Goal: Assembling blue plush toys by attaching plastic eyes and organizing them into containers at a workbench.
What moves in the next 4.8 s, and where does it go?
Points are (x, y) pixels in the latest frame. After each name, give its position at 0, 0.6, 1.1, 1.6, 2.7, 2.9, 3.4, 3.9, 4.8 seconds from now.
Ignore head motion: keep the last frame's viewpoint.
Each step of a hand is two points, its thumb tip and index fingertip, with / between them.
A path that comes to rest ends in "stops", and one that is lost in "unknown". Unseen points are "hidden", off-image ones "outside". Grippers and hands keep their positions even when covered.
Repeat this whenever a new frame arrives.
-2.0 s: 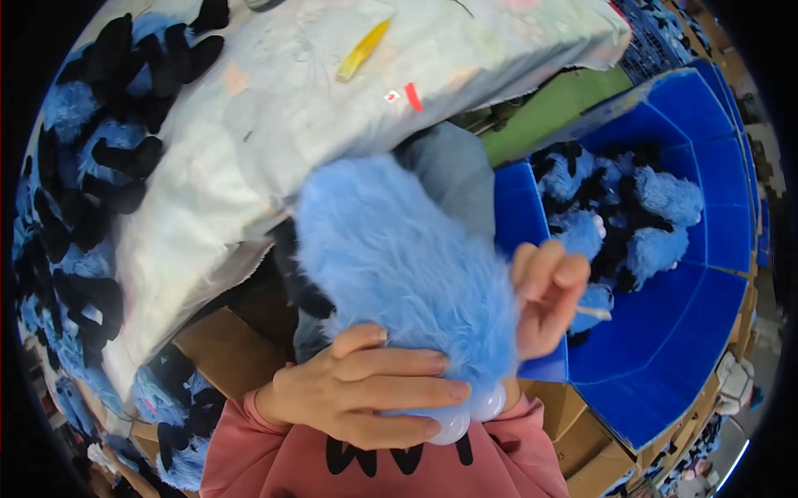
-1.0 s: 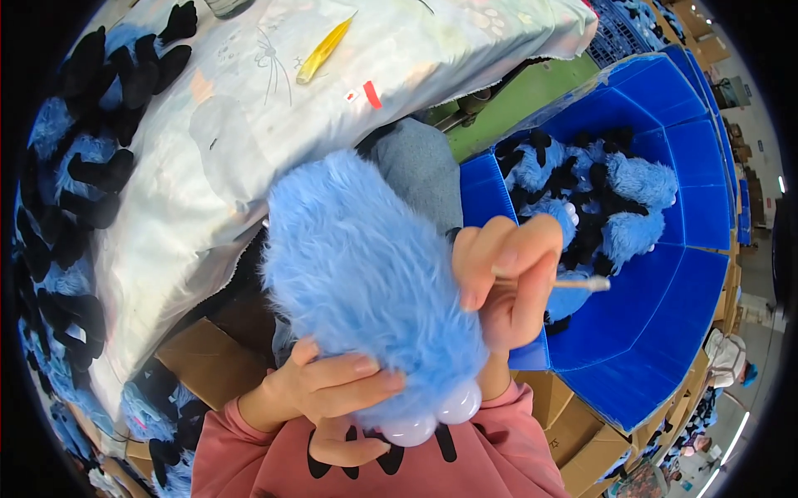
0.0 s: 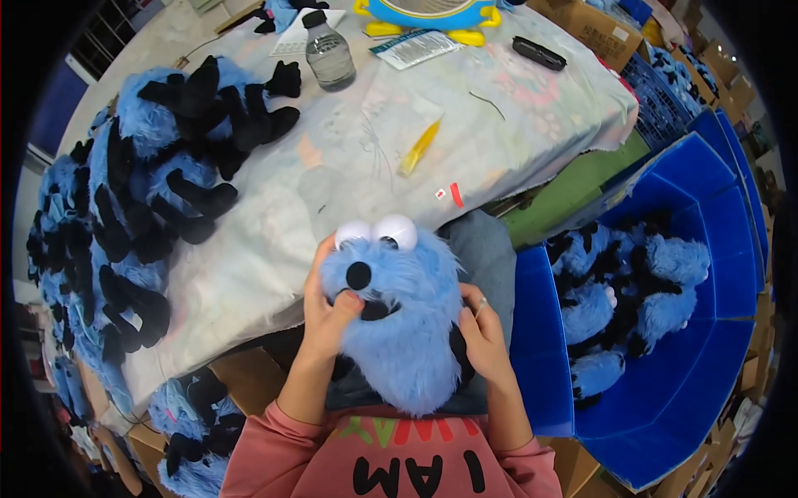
blue furry plush toy: (397, 311) (87, 262) (109, 181) hidden hidden hidden hidden hidden hidden
blue furry plush toy: (580, 249) hidden hidden (559, 257) (602, 332) (472, 353) (424, 373) (439, 356) (394, 347)
cotton swab: (481, 304) hidden hidden hidden (639, 465) (627, 457) (581, 426) (501, 368) (450, 437)
right hand: (456, 309)/(444, 290) (528, 318)/(512, 308) (651, 288)/(647, 278) (578, 261)/(585, 264) (652, 426)/(667, 411) (550, 429)/(562, 412) (494, 350)/(494, 310) (464, 375)/(443, 327) (396, 420)/(404, 390)

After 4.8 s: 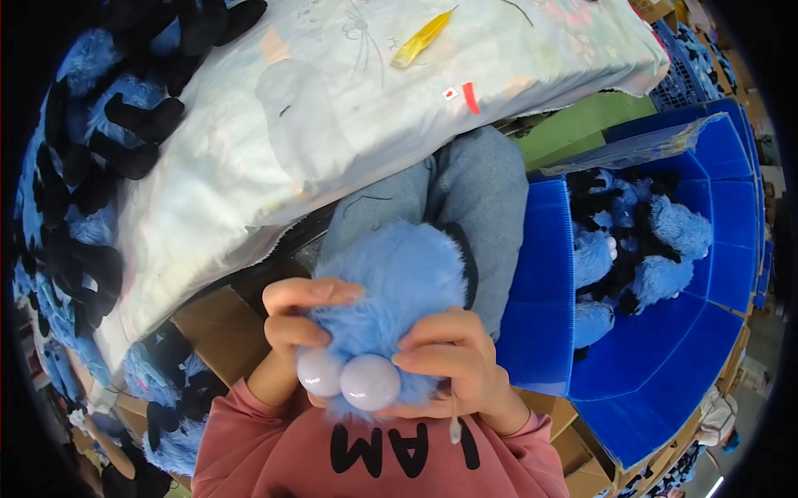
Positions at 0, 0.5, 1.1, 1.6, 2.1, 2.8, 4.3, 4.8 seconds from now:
blue furry plush toy: (387, 311) (390, 258) (428, 214) (426, 222) (425, 224) (420, 235) (413, 228) (415, 230)
cotton swab: (455, 421) (457, 356) (513, 258) (513, 235) (489, 247) (479, 261) (514, 288) (490, 282)
red sticker strip: (470, 97) (470, 97) (470, 97) (470, 97) (470, 97) (470, 97) hidden (416, 241)
left hand: (352, 397)/(328, 339) (359, 301)/(339, 243) (395, 212)/(425, 225) (372, 176)/(388, 143) (401, 174)/(418, 150) (385, 175)/(413, 161) (379, 161)/(403, 155) (379, 166)/(402, 154)
right hand: (384, 394)/(397, 359) (394, 294)/(408, 283) (462, 206)/(450, 214) (454, 215)/(467, 208) (427, 245)/(454, 204) (425, 262)/(448, 219) (431, 264)/(440, 247) (421, 240)/(435, 223)

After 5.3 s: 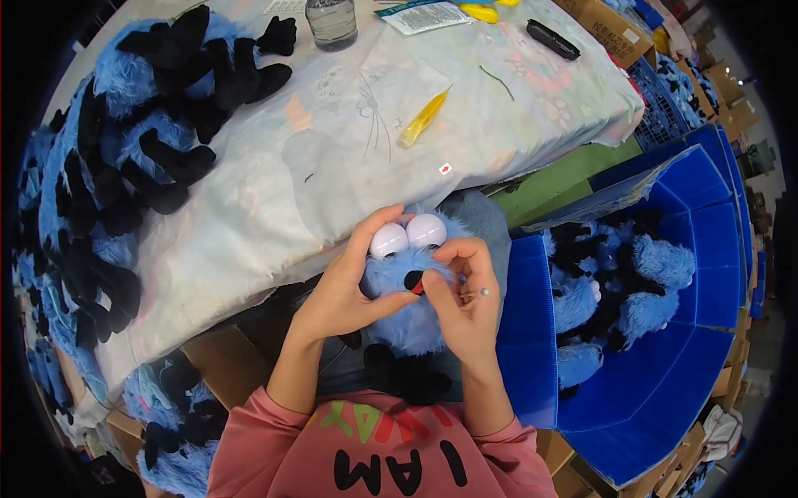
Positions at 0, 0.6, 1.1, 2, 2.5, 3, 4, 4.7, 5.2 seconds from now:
blue furry plush toy: (409, 280) (418, 297) (530, 201) (535, 78) stops
blue furry plush toy: (574, 305) (574, 305) (574, 305) (574, 305) (574, 305) (540, 308) (681, 347) (433, 321) (421, 318)
cotton swab: (476, 294) hidden hidden hidden hidden hidden hidden (510, 343) (489, 320)
red sticker strip: (419, 285) (433, 330) (632, 153) (596, 53) (596, 53) (596, 53) (596, 53) hidden hidden
left hand: (411, 305)/(400, 212) (393, 342)/(371, 273) (427, 254)/(413, 186) (501, 356)/(507, 345) unknown
right hand: (426, 280)/(437, 258) (440, 334)/(451, 293) (545, 228)/(541, 207) (500, 193)/(505, 172) (641, 275)/(633, 262) (582, 283)/(586, 289) (692, 450)/(719, 428) (458, 335)/(476, 282) (440, 329)/(458, 272)

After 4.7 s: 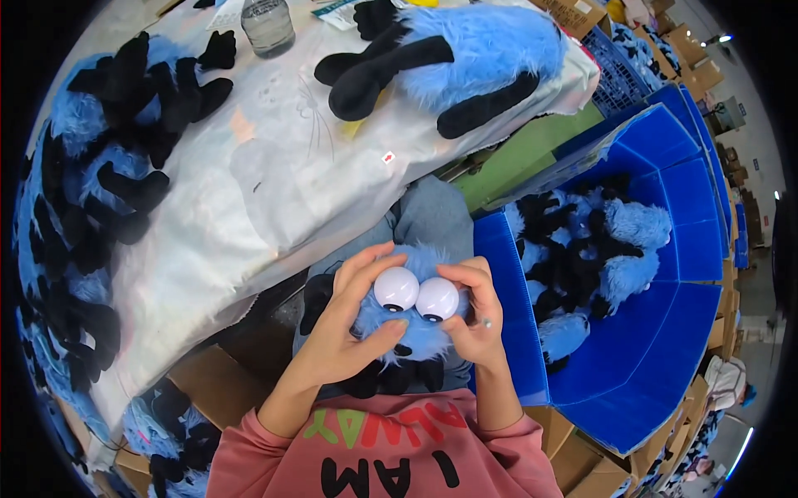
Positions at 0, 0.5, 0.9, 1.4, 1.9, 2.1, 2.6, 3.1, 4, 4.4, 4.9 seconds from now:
blue furry plush toy: (405, 311) (394, 308) (395, 312) (402, 328) (408, 371) (389, 378) (353, 367) (353, 361) (398, 324) (403, 330) (422, 329)
cotton swab: (483, 324) (457, 302) (460, 284) (480, 340) (496, 390) (472, 412) (389, 402) (408, 413) (457, 358) (440, 386) (492, 367)
left hand: (404, 328)/(404, 264) (385, 311)/(383, 265) (381, 307)/(376, 265) (391, 350)/(392, 299) (419, 446)/(429, 428) (403, 453)/(380, 455) (318, 419)/(303, 369) (293, 377)/(319, 322) (387, 317)/(387, 282) (395, 307)/(404, 288) (412, 328)/(428, 297)
right hand: (428, 323)/(438, 265) (408, 318)/(418, 258) (412, 313)/(419, 247) (414, 346)/(423, 295) (437, 433)/(441, 381) (426, 447)/(416, 390) (338, 431)/(340, 352) (343, 415)/(349, 360) (415, 354)/(405, 339) (412, 363)/(404, 351) (482, 341)/(456, 350)

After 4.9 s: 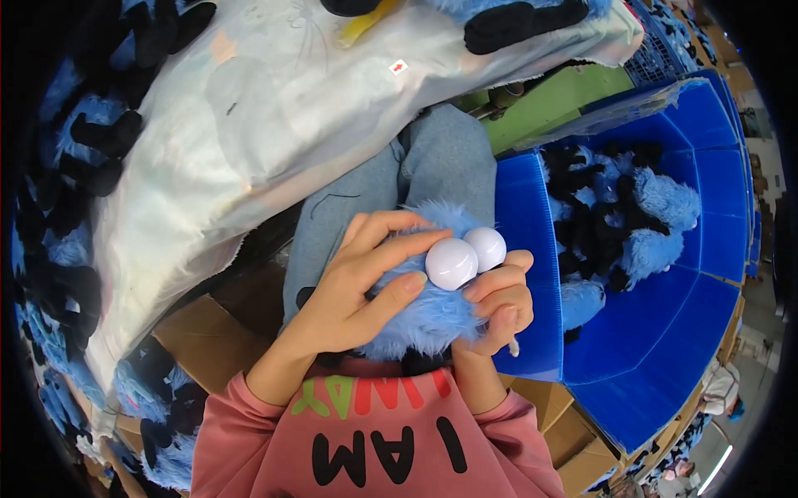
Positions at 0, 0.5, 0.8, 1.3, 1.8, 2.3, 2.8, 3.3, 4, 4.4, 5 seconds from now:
blue furry plush toy: (430, 284) (431, 284) (416, 325) (424, 339) (348, 364) (360, 323) (377, 320) (392, 304) (440, 268) (390, 258) (337, 256)
cotton swab: (512, 344) (551, 355) (567, 351) (596, 342) (568, 415) (421, 436) (405, 423) (458, 401) hidden hidden hidden
left hand: (418, 285)/(440, 247) (430, 359)/(456, 292) (429, 405)/(445, 354) (485, 443)/(468, 412) (285, 391)/(301, 317) (315, 332)/(339, 237) (342, 303)/(373, 241) (347, 308)/(374, 219) (306, 302)/(297, 216) unknown
right hand: (505, 311)/(471, 316) (541, 323)/(505, 342) (534, 375)/(500, 389) (570, 380)/(543, 374) (451, 414)/(447, 427) (399, 409)/(363, 370) (383, 388)/(375, 368) (470, 352)/(425, 350) (464, 257)/(464, 233) (416, 296)/(408, 237) (394, 286)/(380, 225)

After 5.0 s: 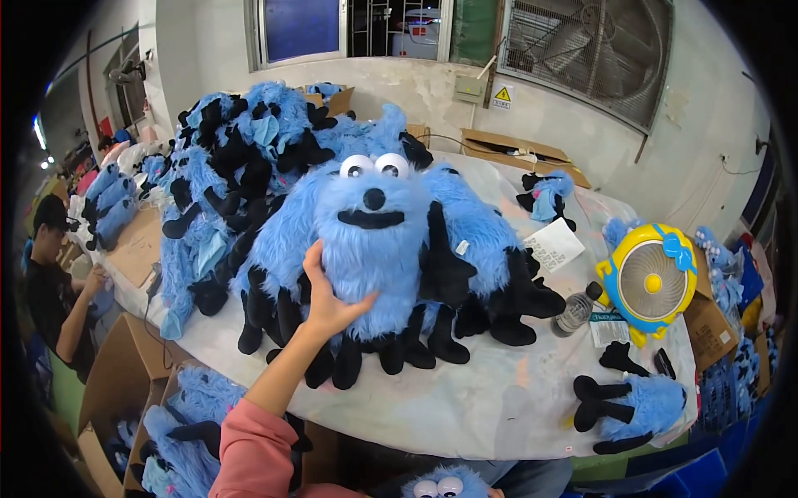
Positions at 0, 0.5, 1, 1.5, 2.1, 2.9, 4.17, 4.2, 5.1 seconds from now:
blue furry plush toy: (284, 237) (284, 237) (284, 237) (284, 237) (292, 268) (306, 227) stops
blue furry plush toy: (445, 486) (441, 486) (437, 480) (432, 474) (434, 475) (433, 482) (436, 489) (436, 489) (470, 497)
blue furry plush toy: (372, 249) (383, 257) (390, 261) (402, 249) stops
blue furry plush toy: (474, 230) (474, 230) (474, 230) (474, 230) (474, 230) (474, 230) (494, 310) (494, 310) (509, 291)
left hand: (378, 292)/(330, 241) (382, 306)/(334, 260) (386, 314)/(335, 268) (344, 204)/(330, 177) (292, 295)/(255, 244) (365, 217)/(364, 181) (449, 369)/(463, 366) (449, 370)/(463, 366) (479, 341)/(472, 279)
right hand: outside/(483, 489) outside/(476, 490) outside/(477, 473) (460, 491)/(469, 466) (466, 489)/(469, 467) (462, 487)/(468, 465) (457, 491)/(465, 469) (457, 491)/(466, 469) outside/(514, 489)

